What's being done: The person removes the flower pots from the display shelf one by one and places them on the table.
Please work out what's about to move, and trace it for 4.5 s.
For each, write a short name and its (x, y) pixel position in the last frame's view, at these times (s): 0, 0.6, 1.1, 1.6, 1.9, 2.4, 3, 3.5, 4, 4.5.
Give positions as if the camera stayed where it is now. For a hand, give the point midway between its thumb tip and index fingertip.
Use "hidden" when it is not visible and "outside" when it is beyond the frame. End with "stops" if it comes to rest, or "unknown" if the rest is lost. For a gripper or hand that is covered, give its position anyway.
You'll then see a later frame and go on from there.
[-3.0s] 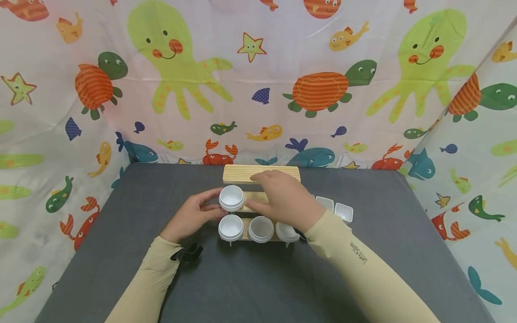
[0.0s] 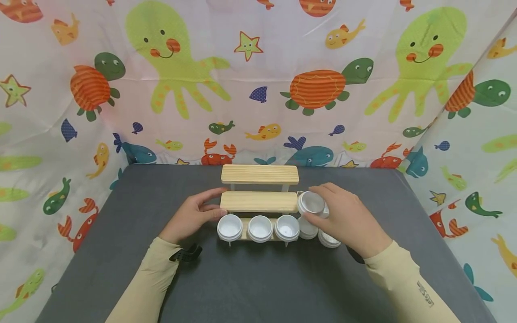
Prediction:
round white flower pot: (312, 204) (351, 223) (357, 236) (357, 239) stops
round white flower pot: (287, 228) (287, 228) (287, 228) (287, 228) (287, 228) (287, 228) (287, 228) (288, 227) (290, 229) (309, 238)
right hand: (308, 203) (346, 221) (352, 234) (353, 237) (352, 238) (346, 230) (290, 223) (282, 223) (285, 225) (304, 235)

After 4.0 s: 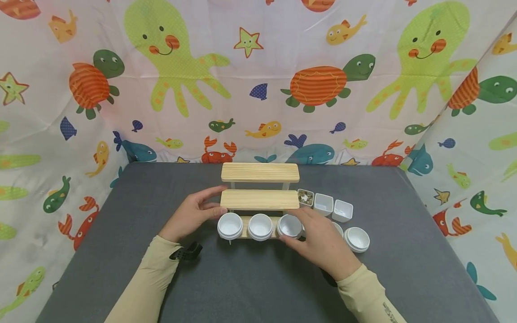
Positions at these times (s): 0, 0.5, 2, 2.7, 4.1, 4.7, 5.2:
round white flower pot: (290, 227) (309, 236) (305, 254) stops
round white flower pot: (260, 226) (260, 226) (260, 226) (260, 226) (261, 227) (274, 229) (301, 236)
right hand: (286, 224) (304, 234) (301, 249) (284, 238) (258, 225) (272, 228) (298, 234)

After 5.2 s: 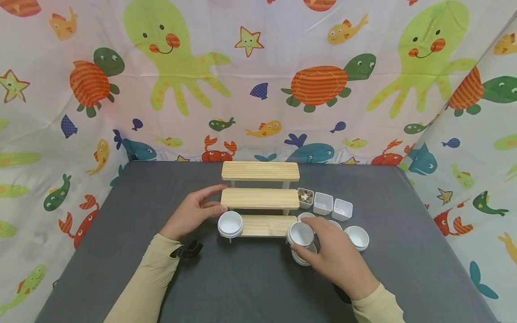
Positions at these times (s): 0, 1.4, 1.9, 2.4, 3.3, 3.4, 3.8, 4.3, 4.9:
round white flower pot: (301, 235) (331, 259) stops
right hand: (298, 233) (328, 253) (329, 254) (329, 254) (284, 225) (272, 223) (241, 225) (233, 224) (229, 226)

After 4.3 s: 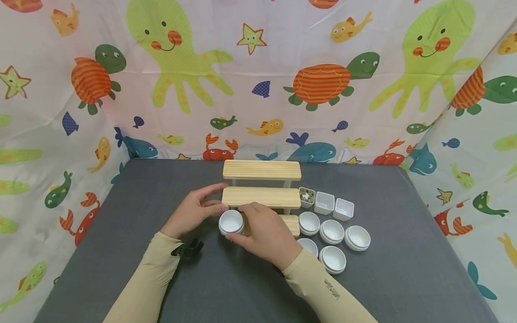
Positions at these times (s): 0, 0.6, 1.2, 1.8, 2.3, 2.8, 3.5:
round white flower pot: (231, 223) (230, 223) (242, 227) (295, 239) (345, 248) (362, 261) (360, 265)
right hand: (234, 222) (230, 224) (242, 228) (295, 239) (344, 247) (359, 259) (358, 263)

